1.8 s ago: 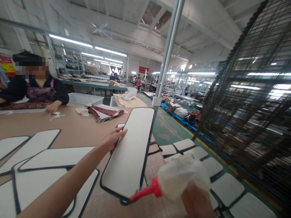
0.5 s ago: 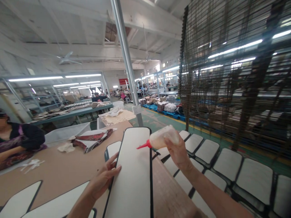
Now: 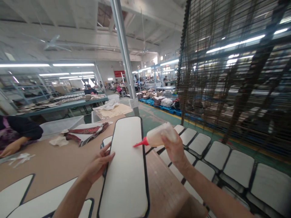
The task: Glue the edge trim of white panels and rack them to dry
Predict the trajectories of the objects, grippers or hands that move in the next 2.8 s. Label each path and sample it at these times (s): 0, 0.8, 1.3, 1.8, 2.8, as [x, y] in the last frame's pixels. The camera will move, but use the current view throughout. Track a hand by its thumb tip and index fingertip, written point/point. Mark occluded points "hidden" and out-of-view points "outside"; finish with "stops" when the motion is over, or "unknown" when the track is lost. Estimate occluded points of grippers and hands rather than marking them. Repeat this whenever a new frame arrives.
glue squeeze bottle with red nozzle: [159, 136] [162, 161] [159, 135] [157, 147] [181, 150]
long white panel with dark trim: [126, 167] [117, 165] [125, 167] [128, 166] [150, 163]
left hand: [118, 155]/[115, 142] [107, 154]/[107, 145] [117, 156]/[114, 144] [118, 157]/[117, 143] [143, 152]/[144, 137]
right hand: [162, 141]/[164, 132] [169, 163]/[167, 148] [162, 136]/[168, 125] [161, 150]/[164, 138] [185, 152]/[189, 140]

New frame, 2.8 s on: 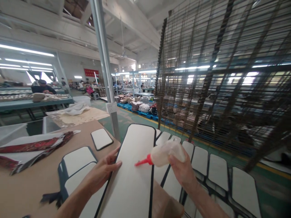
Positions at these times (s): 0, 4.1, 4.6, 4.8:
glue squeeze bottle with red nozzle: [165, 154] [160, 152] [142, 148] [144, 141]
long white panel with dark trim: [85, 193] [85, 193] [73, 186] [80, 167]
left hand: [125, 163]/[125, 145] [70, 210]/[56, 217] [80, 199]/[67, 205] [79, 191]/[73, 193]
right hand: [169, 155]/[171, 143] [162, 149]/[158, 149] [144, 143]/[144, 142] [147, 136]/[147, 134]

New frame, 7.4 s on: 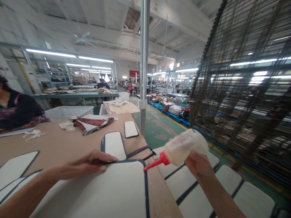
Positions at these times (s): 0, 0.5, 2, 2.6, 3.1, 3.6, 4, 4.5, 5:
glue squeeze bottle with red nozzle: [183, 149] [172, 162] [166, 159] [168, 154] [165, 155] [158, 151] [151, 155] [147, 161] [133, 185]
long white panel with dark trim: [95, 194] [90, 192] [85, 180] [102, 172] [108, 174] [107, 174] [103, 178] [99, 180] [101, 170]
left hand: [105, 166]/[116, 161] [98, 163]/[108, 157] [94, 154]/[102, 149] [101, 154]/[107, 149] [104, 159]/[108, 151] [102, 158]/[106, 151] [102, 156]/[106, 150] [102, 152]/[105, 146] [99, 143]/[101, 138]
right hand: [189, 147]/[186, 133] [178, 160]/[174, 143] [169, 160]/[174, 143] [171, 155]/[179, 143] [168, 156]/[174, 147] [161, 152]/[166, 142] [156, 155]/[159, 146] [150, 160]/[152, 152] [142, 178]/[142, 166]

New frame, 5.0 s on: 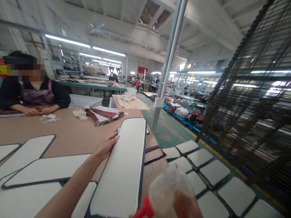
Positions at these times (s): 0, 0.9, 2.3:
glue squeeze bottle with red nozzle: [167, 191] [207, 146] [194, 158]
long white panel with dark trim: [123, 167] [126, 164] [127, 170]
left hand: [121, 138]/[121, 133] [109, 153]/[113, 145] [124, 152]/[121, 142]
right hand: [180, 186]/[174, 171] [218, 150]/[215, 133] [203, 160]/[201, 146]

